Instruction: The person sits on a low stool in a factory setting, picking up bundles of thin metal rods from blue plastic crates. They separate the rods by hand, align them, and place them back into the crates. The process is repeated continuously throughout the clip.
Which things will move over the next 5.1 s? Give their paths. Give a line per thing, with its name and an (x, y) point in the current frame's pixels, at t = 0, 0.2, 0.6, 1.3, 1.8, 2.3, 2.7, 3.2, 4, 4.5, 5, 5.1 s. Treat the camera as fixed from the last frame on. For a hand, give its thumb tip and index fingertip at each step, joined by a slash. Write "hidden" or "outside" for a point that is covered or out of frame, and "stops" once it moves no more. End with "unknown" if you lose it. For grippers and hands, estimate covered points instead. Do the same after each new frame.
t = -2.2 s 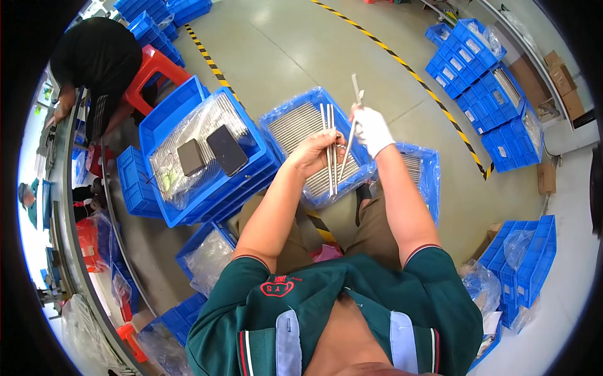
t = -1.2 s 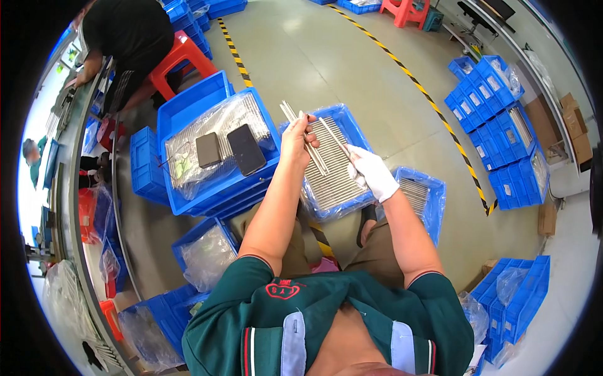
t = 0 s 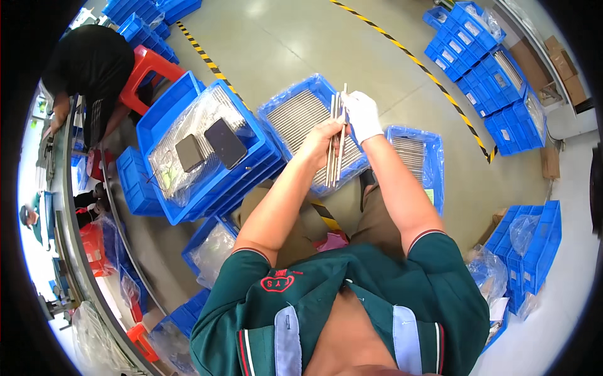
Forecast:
bundle of thin metal rods: (336, 136) (342, 139) (339, 137) (332, 137) (322, 127) (341, 117) (331, 108) (292, 107) hidden hidden hidden hidden
left hand: (341, 122)/(346, 131) (346, 121)/(350, 134) (341, 120)/(343, 133) (331, 116)/(338, 128) (322, 111)/(329, 117) (357, 126)/(362, 136) (354, 158)/(350, 155) (329, 167)/(326, 164) (325, 170)/(322, 168) (327, 169)/(326, 169) (338, 159)/(340, 164) (342, 157)/(342, 165)
right hand: (339, 97)/(342, 107) (354, 87)/(352, 98) (352, 85)/(348, 96) (352, 89)/(349, 102) (333, 102)/(332, 110) (346, 149)/(355, 158) (343, 117)/(349, 113) (305, 111)/(305, 103) (296, 105)/(296, 104) (295, 109)/(295, 108) (400, 135)/(400, 131) (425, 167)/(427, 164)

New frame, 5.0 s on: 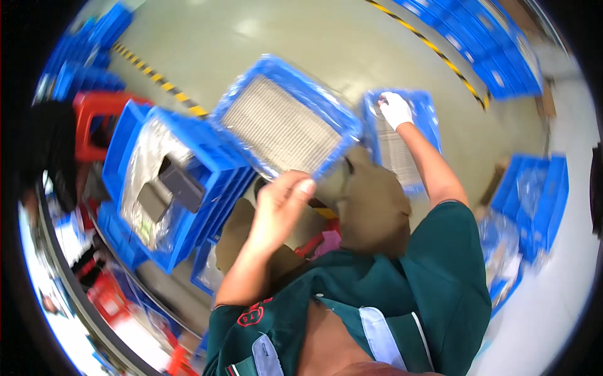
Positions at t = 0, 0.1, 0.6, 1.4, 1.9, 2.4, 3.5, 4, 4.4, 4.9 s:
bundle of thin metal rods: hidden hidden hidden hidden (391, 158) (389, 159) (403, 160) (408, 163) (403, 96) (271, 97)
left hand: (307, 183)/(312, 185) (312, 177)/(314, 183) (324, 157)/(323, 168) (311, 160)/(310, 168) (312, 158)/(311, 167) (308, 164)/(307, 172) (315, 166)/(310, 166) (297, 153)/(298, 156) (271, 119)/(284, 132) (188, 126)/(207, 120)
right hand: (382, 102)/(382, 97) (417, 132)/(419, 128) (421, 182)/(420, 180) (406, 158)/(405, 158) (406, 158)/(404, 160) (405, 156)/(404, 157) (416, 162)/(416, 164) (408, 171)/(418, 171) (412, 128)/(412, 130) (288, 124)/(295, 127)

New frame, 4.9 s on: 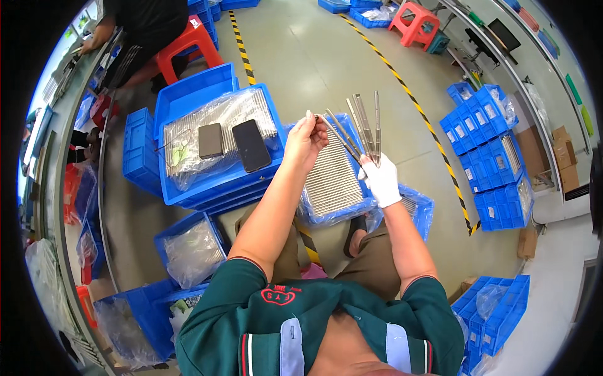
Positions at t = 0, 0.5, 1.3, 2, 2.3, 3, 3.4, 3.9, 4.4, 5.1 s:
bundle of thin metal rods: (363, 136) (360, 132) (361, 133) (389, 132) (426, 137) (362, 132) (351, 142) (361, 136) (365, 136) (391, 149)
left hand: (308, 114)/(321, 121) (340, 135)/(347, 140) (352, 147)/(357, 153) (365, 172)/(364, 182) (359, 182)/(354, 194) (332, 131)/(335, 140) (308, 112)/(321, 120) (342, 134)/(348, 139) (354, 151)/(357, 160) (371, 176)/(368, 185)
right hand: (363, 156)/(363, 162) (359, 153)/(359, 156) (359, 154)/(363, 155) (373, 139)/(373, 145) (413, 135)/(411, 141) (359, 151)/(361, 156) (351, 164)/(352, 167) (357, 156)/(360, 158) (355, 155)/(358, 157) (382, 141)/(386, 147)

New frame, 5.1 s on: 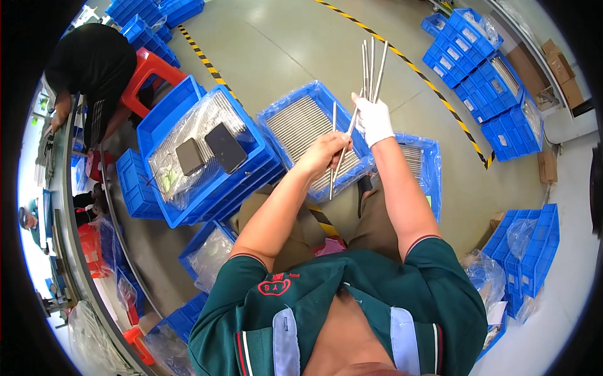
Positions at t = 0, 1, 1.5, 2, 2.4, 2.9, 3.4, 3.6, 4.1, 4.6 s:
bundle of thin metal rods: (363, 103) (329, 106) (311, 117) (323, 111) (327, 114) (366, 114) (330, 128) (323, 119) (294, 119) (297, 122)
left hand: (349, 138)/(350, 149) (321, 120)/(328, 128) (274, 101)/(289, 104) (317, 113)/(324, 120) (322, 118)/(328, 127) (353, 151)/(354, 161) (330, 127)/(339, 140) (317, 119)/(324, 127) (268, 99)/(281, 100) (274, 99)/(285, 101)
right hand: (352, 97)/(358, 102) (337, 109)/(337, 113) (329, 130)/(327, 129) (330, 123)/(334, 120) (336, 113)/(341, 110) (369, 83)/(369, 87) (327, 116)/(330, 123) (329, 109)/(330, 116) (333, 131)/(332, 135) (331, 132)/(332, 134)

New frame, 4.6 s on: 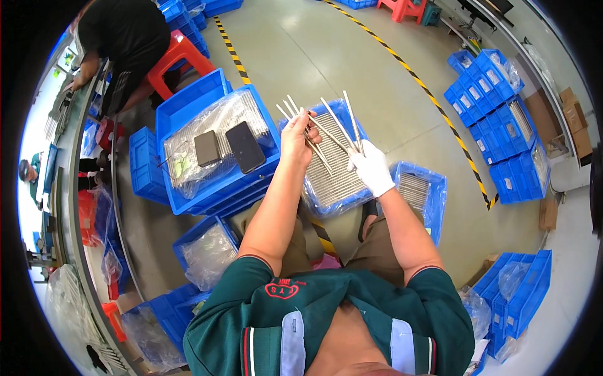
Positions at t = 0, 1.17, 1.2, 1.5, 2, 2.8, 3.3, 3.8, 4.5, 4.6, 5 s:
bundle of thin metal rods: (320, 137) (342, 144) (347, 145) (358, 156) (350, 156) (312, 137) (321, 139) (331, 145) (341, 154) (347, 161) (358, 175)
left hand: (303, 110)/(313, 114) (349, 144)/(349, 152) (353, 148)/(351, 157) (365, 154)/(364, 166) (346, 143)/(353, 156) (300, 110)/(310, 116) (316, 116)/(326, 120) (336, 129)/(343, 132) (351, 147)/(353, 156) (359, 154)/(359, 163) (367, 167)/(365, 178)
right hand: (351, 152)/(351, 155) (358, 129)/(360, 133) (360, 126)/(360, 130) (372, 123)/(370, 129) (366, 127)/(363, 133) (358, 148)/(355, 153) (349, 154)/(348, 150) (350, 149)/(354, 148) (361, 128)/(360, 136) (356, 130)/(357, 139) (396, 115)/(391, 123)

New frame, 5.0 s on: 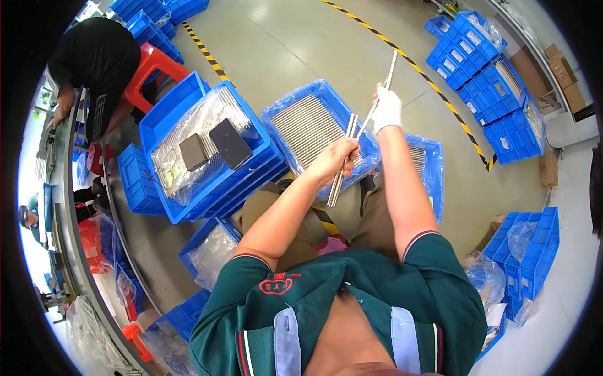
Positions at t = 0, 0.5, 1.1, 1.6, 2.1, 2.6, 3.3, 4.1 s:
bundle of thin metal rods: (347, 152) (334, 145) (289, 122) (304, 125) (309, 130) (320, 132) (324, 137) (331, 140)
left hand: (355, 143)/(354, 155) (333, 122)/(338, 136) (280, 97)/(291, 102) (297, 101)/(311, 105) (308, 107)/(317, 112) (323, 112)/(330, 119) (337, 124)/(341, 132) (326, 118)/(337, 128)
right hand: (378, 86)/(374, 95) (334, 115)/(339, 124) (342, 124)/(334, 115) (333, 133)/(325, 121) (337, 133)/(332, 114) (333, 118)/(330, 110) (337, 105)/(340, 117) (342, 120)/(343, 123)

